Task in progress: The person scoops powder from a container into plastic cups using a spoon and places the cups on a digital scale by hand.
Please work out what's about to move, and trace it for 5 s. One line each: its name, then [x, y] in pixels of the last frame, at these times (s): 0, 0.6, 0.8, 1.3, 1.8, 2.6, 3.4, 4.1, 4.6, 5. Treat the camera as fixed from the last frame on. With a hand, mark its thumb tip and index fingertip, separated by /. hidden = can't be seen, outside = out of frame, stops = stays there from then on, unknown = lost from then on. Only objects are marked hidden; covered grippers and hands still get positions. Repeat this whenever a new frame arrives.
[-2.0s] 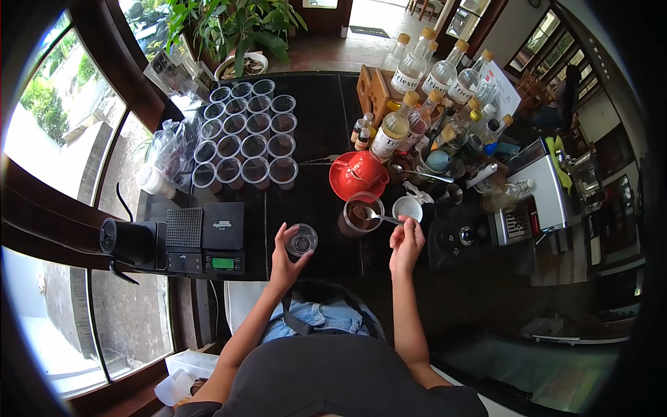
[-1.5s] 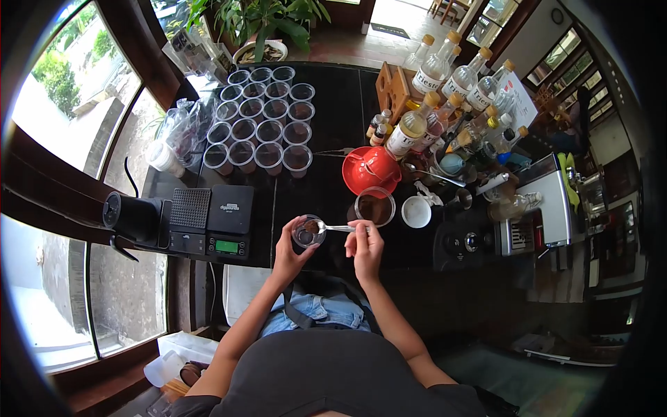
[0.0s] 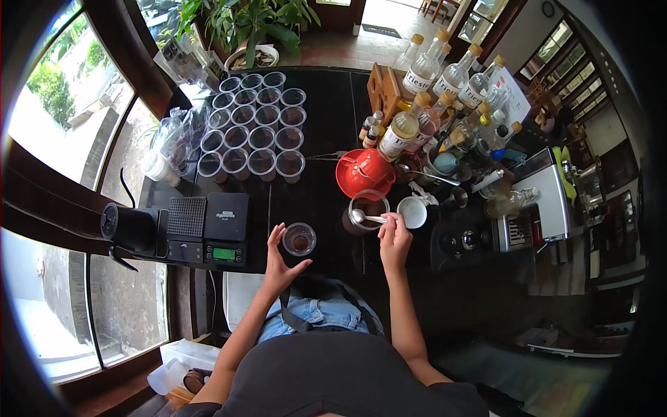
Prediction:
metal spoon: [369, 218] [357, 214] [366, 220] [366, 216] [366, 212] [373, 211] [377, 203] [385, 211] [384, 212] [320, 227]
left hand: [310, 261]/[277, 225] [301, 268]/[267, 234] [300, 269]/[268, 234] [299, 270]/[268, 235] [301, 269]/[271, 233] [301, 267]/[265, 230] unknown
right hand: [391, 216]/[384, 217] [368, 212]/[365, 211] [377, 221]/[377, 221] [377, 198]/[377, 199] [388, 193]/[380, 206] [385, 216]/[384, 215] [391, 202]/[388, 201] [408, 207]/[399, 210] [417, 208]/[402, 211] [352, 213]/[341, 218]

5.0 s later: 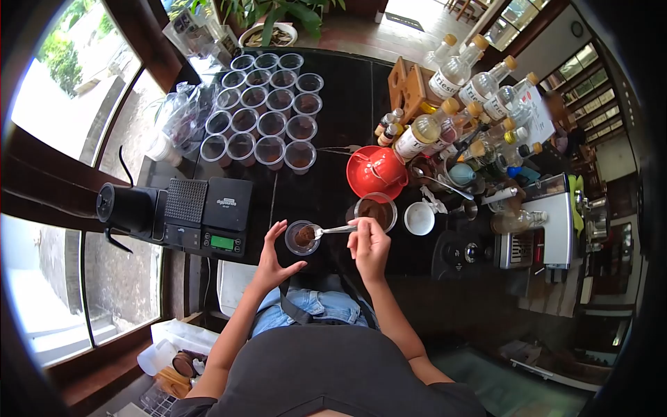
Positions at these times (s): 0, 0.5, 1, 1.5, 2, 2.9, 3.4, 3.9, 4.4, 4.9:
clear plastic cup: [302, 238] [302, 238] [302, 238] [302, 238] [303, 238] [306, 220] [308, 219] [307, 219] [313, 219] [303, 215]
metal spoon: [327, 231] [343, 226] [390, 215] [392, 222] [390, 227] [392, 220] [365, 220] [323, 218] [391, 219] [385, 223]
right hand: [362, 221]/[350, 225] [380, 228]/[369, 228] [410, 216]/[405, 214] [420, 221]/[407, 222] [421, 229]/[408, 228] [423, 227]/[411, 223] [403, 224]/[388, 222] [346, 223]/[338, 219] [411, 225]/[404, 222] [405, 223]/[396, 222]

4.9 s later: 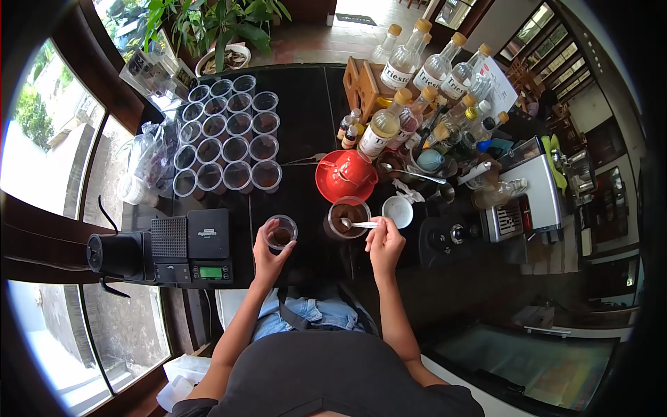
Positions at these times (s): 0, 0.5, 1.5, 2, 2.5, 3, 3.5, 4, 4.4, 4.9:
clear plastic cup: [279, 232] [287, 236] [290, 238] [294, 238] [295, 239] [297, 238] [298, 240] [279, 235] [282, 235] [292, 240]
metal spoon: [360, 224] [370, 222] [335, 224] [358, 224] [364, 222] [371, 220] [321, 236] [370, 216] [368, 219] [358, 224]
left hand: [293, 242]/[275, 220] [298, 246]/[282, 222] [300, 249]/[285, 223] [303, 250]/[290, 224] [304, 251]/[290, 224] [306, 250]/[293, 224] [307, 252]/[293, 225] [291, 243]/[271, 223] [297, 246]/[278, 224] [304, 252]/[286, 227]
right hand: [379, 220]/[371, 222] [401, 221]/[388, 222] [367, 231]/[357, 228] [379, 220]/[373, 219] [391, 216]/[380, 219] [404, 218]/[391, 219] [349, 230]/[339, 231] [404, 221]/[391, 218] [397, 222]/[386, 221] [377, 216]/[369, 218]

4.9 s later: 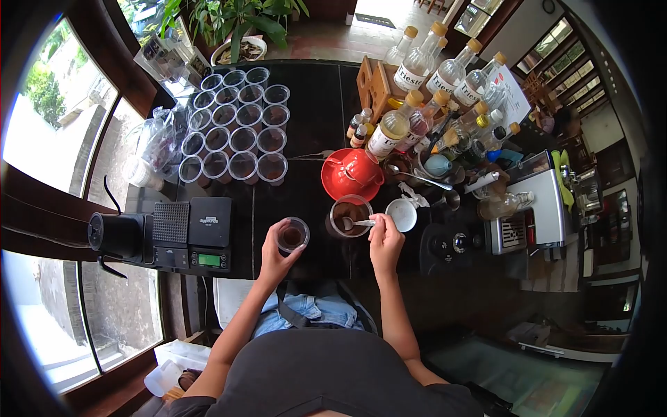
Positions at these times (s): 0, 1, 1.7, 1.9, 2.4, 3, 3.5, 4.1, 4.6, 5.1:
clear plastic cup: [292, 235] [296, 235] [292, 234] [290, 236] [289, 233] [288, 227] [286, 231] [202, 214] [192, 215] [193, 215]
metal spoon: [360, 223] [312, 232] [365, 225] stops
left hand: [304, 247]/[287, 221] [305, 249]/[291, 220] [301, 247]/[287, 219] [299, 249]/[284, 220] [288, 263]/[260, 222] [273, 268]/[240, 234] unknown
right hand: [379, 217]/[372, 218] [336, 235]/[328, 231] [380, 230]/[390, 221] [323, 261]/[347, 237] [281, 250]/[290, 219] [278, 245]/[288, 214] [277, 247]/[287, 218] [200, 233]/[199, 200] [191, 233]/[188, 203] [197, 235]/[195, 201]

